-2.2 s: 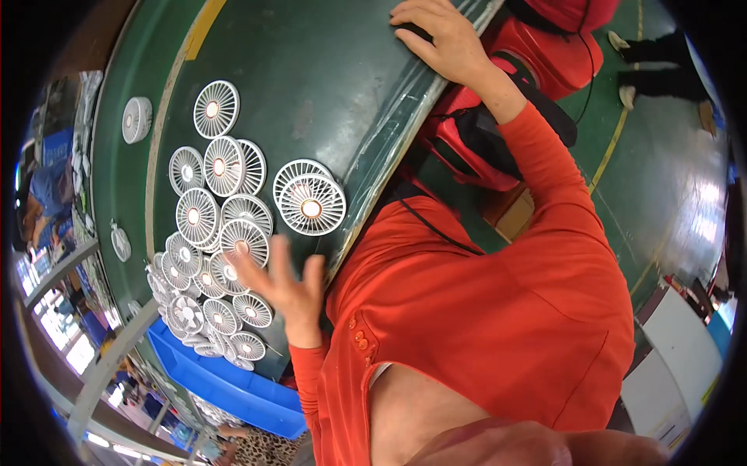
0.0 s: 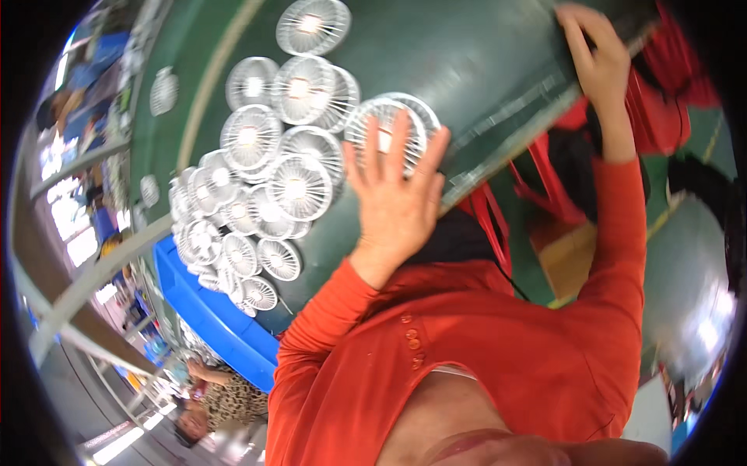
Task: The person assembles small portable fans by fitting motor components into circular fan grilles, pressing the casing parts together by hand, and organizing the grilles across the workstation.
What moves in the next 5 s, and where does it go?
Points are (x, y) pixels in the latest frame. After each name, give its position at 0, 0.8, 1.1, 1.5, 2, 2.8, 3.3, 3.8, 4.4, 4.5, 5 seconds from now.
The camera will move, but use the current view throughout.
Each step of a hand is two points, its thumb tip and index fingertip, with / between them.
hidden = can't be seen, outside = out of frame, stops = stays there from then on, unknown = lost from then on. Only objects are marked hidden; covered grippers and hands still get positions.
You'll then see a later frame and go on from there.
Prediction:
white fan housing with blades: (163, 91) (163, 91) (183, 62) (187, 68) (157, 185) (127, 140) (117, 58) stops
round white fan grille: (312, 24) (292, 31) (300, 37) (255, 21) (144, 195) (125, 140) (111, 60) stops
white fan housing with blades: (149, 190) (149, 190) (149, 190) (149, 190) (149, 190) (149, 190) (175, 116) (206, 85) (236, 78) (239, 70) (264, 40)
round white fan grille: (253, 86) (253, 86) (253, 86) (253, 86) (253, 86) (253, 86) (253, 86) (196, 62) (230, 75) (230, 64) (259, 35)
round white fan grille: hidden (216, 185) (216, 185) (216, 185) (216, 185) (216, 185) (216, 185) (216, 185) (216, 185) (216, 185) (230, 177)
left hand: (433, 180)/(443, 135) (253, 95)/(241, 76) (178, 57)/(168, 55) (175, 74)/(177, 76) (163, 170)/(172, 142) (158, 134)/(127, 136) (164, 133)/(164, 144) (161, 111)/(173, 104) (161, 139)/(163, 125) (167, 125)/(145, 138) (177, 129)/(146, 132)
right hand: (568, 23)/(566, 14) (336, 55)/(281, 31) (342, 62)/(293, 34) (296, 45)/(254, 12) (214, 201)/(154, 178) (156, 114)/(161, 98) (269, 90)/(235, 73) (182, 75)/(170, 67) (175, 152)/(155, 119) (169, 101)/(167, 110) (181, 84)/(180, 75)

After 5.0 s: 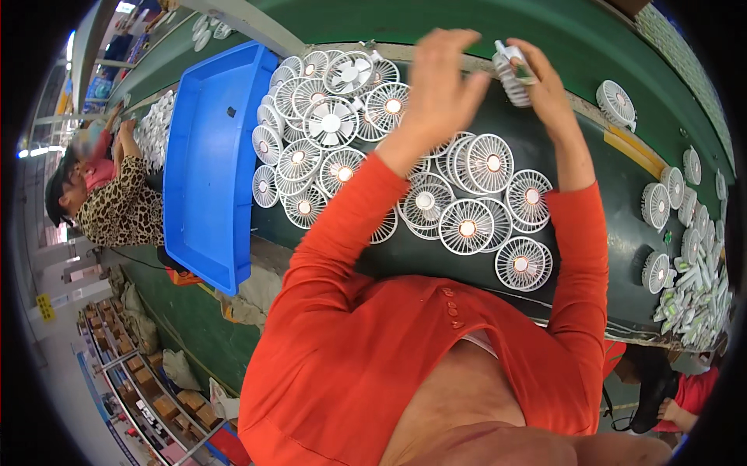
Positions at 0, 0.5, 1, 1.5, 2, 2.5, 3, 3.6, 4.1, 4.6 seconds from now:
white fan housing with blades: (512, 75) (593, 70) stops
round white fan grille: (518, 72) (596, 69) stops
white fan housing with blades: (349, 72) (349, 73) (379, 73) (426, 92) (447, 53) (649, 108) stops
round white fan grille: (424, 130) (422, 129) (448, 74) (432, 92) (455, 56) (651, 106) stops
white fan housing with blades: hidden hidden hidden hidden outside outside (439, 15) (417, 38) (487, 109) (529, 141)
round white fan grille: hidden hidden hidden hidden hidden hidden hidden (575, 139) (570, 175) (566, 185)
left hand: (481, 78)/(471, 37) (349, 55)/(347, 46) (347, 60)/(361, 61) (378, 68)/(411, 56) (428, 50)/(419, 19) outside (427, 0)/outside (386, 15)/(394, 11) (449, 58)/(466, 54) (478, 84)/(493, 79)
right hand: (509, 59)/(506, 43) (423, 155)/(403, 103) (446, 77)/(434, 39) (409, 123)/(413, 61) (436, 57)/(436, 36) (484, 186)/(483, 133) (560, 106)/(569, 86) (484, 120)/(489, 78) (511, 83)/(508, 68) (462, 112)/(474, 111)

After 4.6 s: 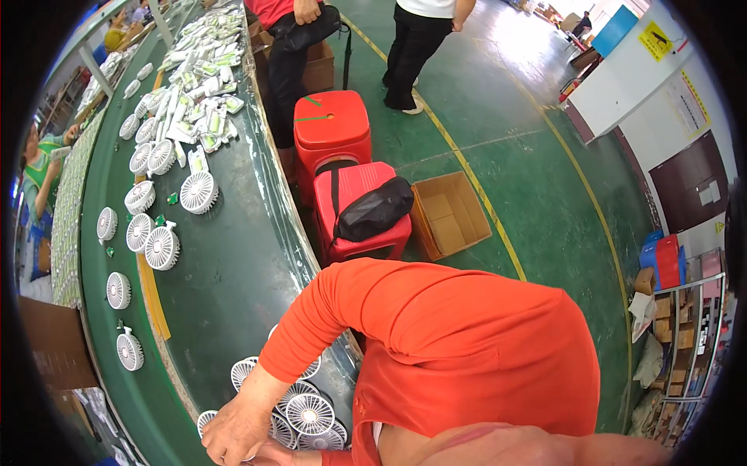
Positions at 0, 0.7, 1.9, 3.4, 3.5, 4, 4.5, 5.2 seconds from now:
white fan housing with blades: (222, 433) (235, 461) outside (133, 401) stops
round white fan grille: (216, 428) (235, 460) outside (130, 401) stops
white fan housing with blades: outside outside outside outside outside (166, 445) (130, 411) (130, 411)
round white fan grille: outside outside outside outside outside (162, 441) (127, 409) (127, 409)
left hand: (224, 459)/(212, 446) (228, 462)/(214, 455) outside outside outside outside outside outside
right hand: outside/(240, 461) outside (191, 456)/(186, 449) outside outside (169, 425)/(144, 413) (174, 460)/(163, 463) outside

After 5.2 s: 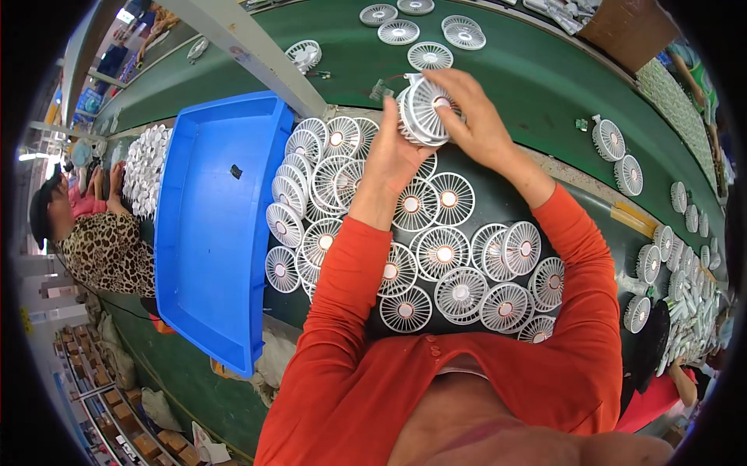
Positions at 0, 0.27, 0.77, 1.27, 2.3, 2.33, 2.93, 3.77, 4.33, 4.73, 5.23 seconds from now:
white fan housing with blades: (419, 115) (405, 126) (410, 114) (630, 124) stops
round white fan grille: (431, 110) (414, 123) (417, 113) (632, 121) stops
white fan housing with blades: (302, 56) (302, 56) (302, 56) (339, 54) (382, 59) (382, 59) (404, 67) (498, 94) (530, 121) (521, 137) (547, 138)
stack of white fan grilles: (377, 14) (377, 14) (377, 14) (377, 14) (423, 12) (425, 11) (519, 57) (525, 160) (509, 190) (483, 200) (483, 200)
round white fan grille: hidden hidden hidden hidden hidden hidden hidden hidden (538, 202) (588, 186) (614, 182)
left hand: (380, 97)/(421, 93) (381, 102)/(414, 94) (391, 99)/(396, 88) (343, 55)/(331, 32) (363, 60)/(358, 55) (364, 60)/(358, 56) (388, 65)/(382, 60) (459, 98)/(455, 77) (469, 109)/(477, 100) (478, 106)/(476, 85) (487, 116)/(489, 102)
right hand: (438, 111)/(427, 74) (403, 159)/(401, 94) (409, 108)/(409, 85) (496, 65)/(505, 29) (427, 32)/(433, 2) (430, 32)/(435, 2) (529, 73)/(530, 37) (512, 191)/(516, 126) (513, 218)/(500, 187) (536, 175)/(526, 159) (534, 144)/(537, 122)

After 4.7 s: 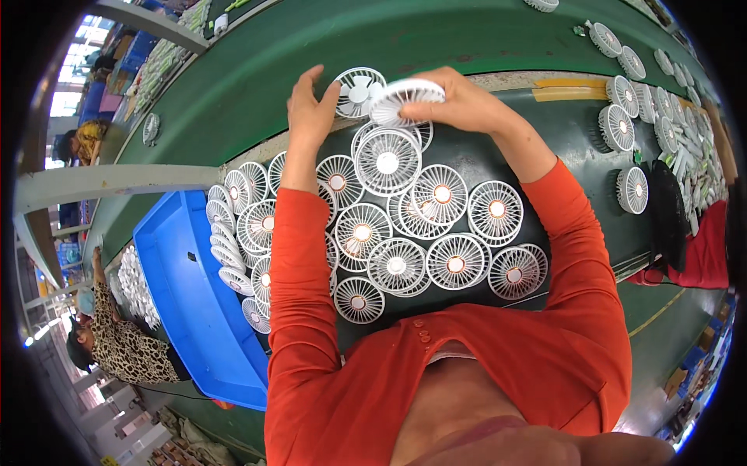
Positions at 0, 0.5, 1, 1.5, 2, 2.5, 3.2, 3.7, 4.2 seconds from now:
white fan housing with blades: (360, 92) (386, 73) (439, 74) (454, 80) (467, 45) (494, 47) stops
round white fan grille: (406, 101) (459, 68) (485, 66) (514, 81) (488, 48) (496, 45) stops
left hand: (337, 81)/(327, 64) (352, 84)/(349, 69) (343, 69)/(369, 61) (334, 67)/(334, 53) (370, 72)/(363, 52) outside/(627, 402) outside outside outside
right hand: (407, 114)/(394, 104) (398, 82)/(394, 58) (388, 102)/(384, 43) (366, 120)/(364, 54) (393, 62)/(406, 28) (427, 64)/(423, 45) (392, 174)/(365, 135) (393, 158)/(366, 125) (387, 152)/(361, 121)

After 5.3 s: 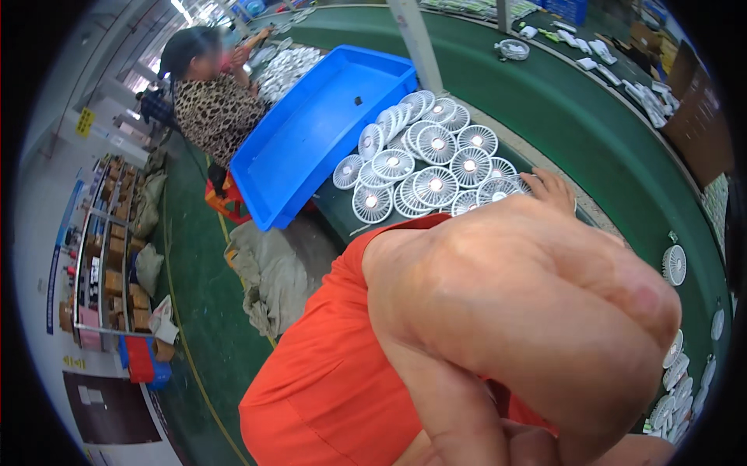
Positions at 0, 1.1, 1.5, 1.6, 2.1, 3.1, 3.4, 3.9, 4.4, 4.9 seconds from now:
round white fan grille: hidden hidden hidden hidden (584, 183) (579, 191) (585, 196) (593, 195) (614, 106) (592, 130)
white fan housing with blades: (512, 50) (512, 50) (512, 50) (512, 50) (512, 50) (512, 50) (512, 50) (512, 50) (557, 80) (621, 123)
left hand: (602, 421)/(649, 330) (602, 350)/(613, 268) (617, 361)/(618, 285) (619, 355)/(617, 283) (609, 408)/(631, 335) (613, 261)/(598, 223) (604, 261)/(583, 233) (540, 169)/(531, 180) (476, 112)/(473, 127) (486, 97)/(498, 106)
right hand: (517, 209)/(524, 176) (515, 218)/(521, 196) (519, 212)/(523, 200) (526, 203)/(530, 196) (589, 177)/(597, 179) (564, 199)/(581, 193) (570, 202)/(586, 196) (579, 194)/(594, 184) (599, 96)/(607, 91) (579, 129)/(592, 121)

